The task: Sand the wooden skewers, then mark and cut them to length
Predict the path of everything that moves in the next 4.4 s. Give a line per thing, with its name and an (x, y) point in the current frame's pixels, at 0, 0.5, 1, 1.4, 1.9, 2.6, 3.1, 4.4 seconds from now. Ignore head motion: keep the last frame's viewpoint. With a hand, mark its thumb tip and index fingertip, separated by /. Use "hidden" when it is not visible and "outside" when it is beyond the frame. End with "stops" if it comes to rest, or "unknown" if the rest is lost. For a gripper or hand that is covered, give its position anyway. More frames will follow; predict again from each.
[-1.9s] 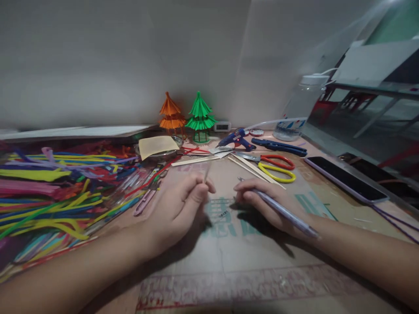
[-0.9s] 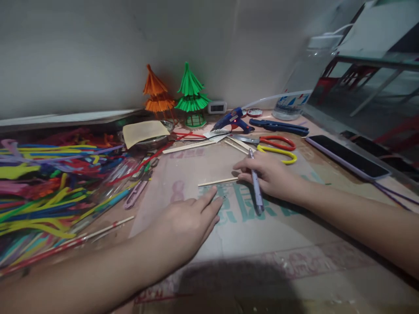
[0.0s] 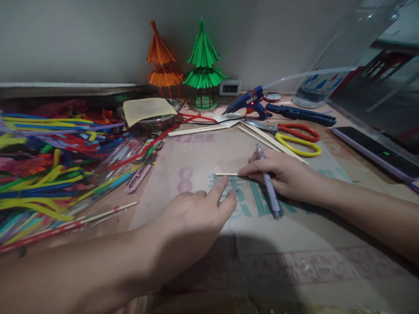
purple pen: (268, 181) (267, 182) (267, 182) (267, 181) (268, 182) (268, 181) (267, 182) (316, 162)
left hand: (207, 212)/(228, 196) (209, 210)/(229, 192) (212, 209)/(230, 190) (212, 210)/(230, 191) (213, 210)/(229, 190) (218, 208)/(228, 192) (217, 208)/(228, 191) (197, 211)/(225, 194)
right hand: (249, 175)/(238, 176) (247, 175)/(236, 176) (245, 176)/(236, 177) (245, 176)/(236, 177) (245, 175)/(236, 178) (247, 177)/(237, 176) (245, 178)/(236, 178) (256, 163)/(260, 168)

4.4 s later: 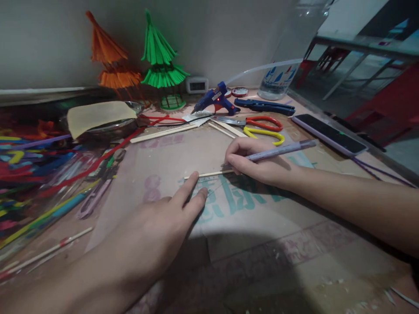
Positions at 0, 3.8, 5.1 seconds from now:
purple pen: (275, 152) (267, 153) (269, 164)
right hand: (222, 160)/(228, 165) (223, 162)/(241, 166) (223, 166)/(225, 165)

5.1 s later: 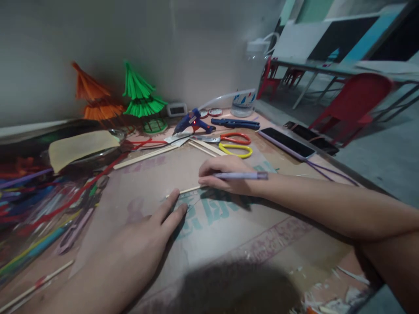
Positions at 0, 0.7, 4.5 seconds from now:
purple pen: (236, 175) (283, 146) (288, 147)
wooden skewer: (190, 189) (209, 187) (164, 156)
left hand: (152, 233)/(184, 209) (173, 203)/(181, 200) (138, 165)/(140, 163)
right hand: (198, 181)/(202, 180) (275, 149)/(283, 140) (279, 156)/(290, 143)

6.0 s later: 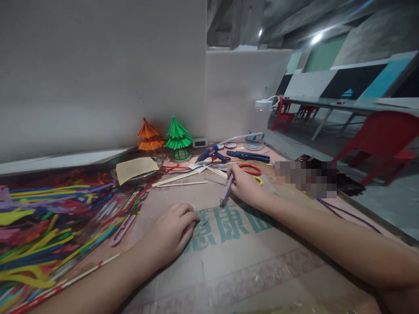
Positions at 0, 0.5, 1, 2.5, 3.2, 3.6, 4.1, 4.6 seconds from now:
purple pen: (227, 188) (225, 208) (228, 211) (229, 220) (229, 223) (229, 223) (230, 222) (249, 196)
long wooden skewer: (221, 175) (213, 198) (215, 200) (215, 210) (215, 213) (214, 213) (209, 210) (219, 181)
left hand: (193, 222)/(199, 224) (195, 224)/(200, 224) (198, 227)/(200, 227) (190, 253)/(203, 232) (191, 255)/(202, 233) (192, 256)/(202, 233) (189, 212)/(188, 215) (189, 204)/(188, 213)
right hand: (234, 183)/(227, 179) (218, 197)/(218, 196) (218, 199)/(218, 199) (212, 211)/(208, 214) (212, 214)/(207, 216) (211, 214)/(209, 215) (210, 212)/(209, 214) (218, 181)/(209, 183)

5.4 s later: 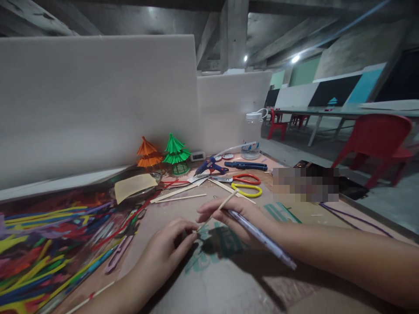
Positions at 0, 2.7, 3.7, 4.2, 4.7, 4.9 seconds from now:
purple pen: (259, 236) (194, 207) stops
long wooden skewer: (218, 209) (191, 190) (195, 196) (197, 199) (193, 194) (194, 195)
scissors with red and yellow handles: (240, 184) hidden (234, 216) stops
left hand: (196, 233)/(200, 232) (192, 196)/(197, 200) (194, 204)/(199, 209) (195, 204)/(195, 217) (192, 199)/(198, 203) (192, 200)/(199, 208)

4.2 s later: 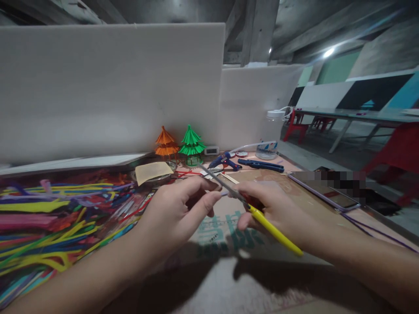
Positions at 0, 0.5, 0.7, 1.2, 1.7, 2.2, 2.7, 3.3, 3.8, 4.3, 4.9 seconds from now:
long wooden skewer: (218, 189) (215, 184) (216, 184) (218, 189) (217, 186) hidden hidden hidden (210, 180) (203, 197) (278, 210)
scissors with red and yellow handles: (251, 208) (252, 208) (252, 209) (251, 210) (254, 209) (248, 203) (250, 201) (249, 204) (266, 179) (263, 182) (263, 182)
left hand: (217, 193)/(214, 205) (215, 188)/(219, 193) (214, 189)/(220, 198) (218, 192)/(222, 200) (209, 193)/(220, 198) (205, 193)/(215, 207) (202, 202)/(215, 213) (212, 197)/(213, 216) (210, 178)/(212, 180) (218, 185)/(212, 180) (207, 186)/(205, 188)
right hand: (228, 219)/(229, 206) (237, 228)/(219, 196) (234, 230)/(216, 197) (234, 231)/(218, 198) (243, 237)/(221, 202) (228, 225)/(228, 187) (232, 215)/(229, 183) (234, 207)/(229, 186) (260, 180)/(258, 175) (259, 180)/(255, 176) (251, 209)/(235, 210)

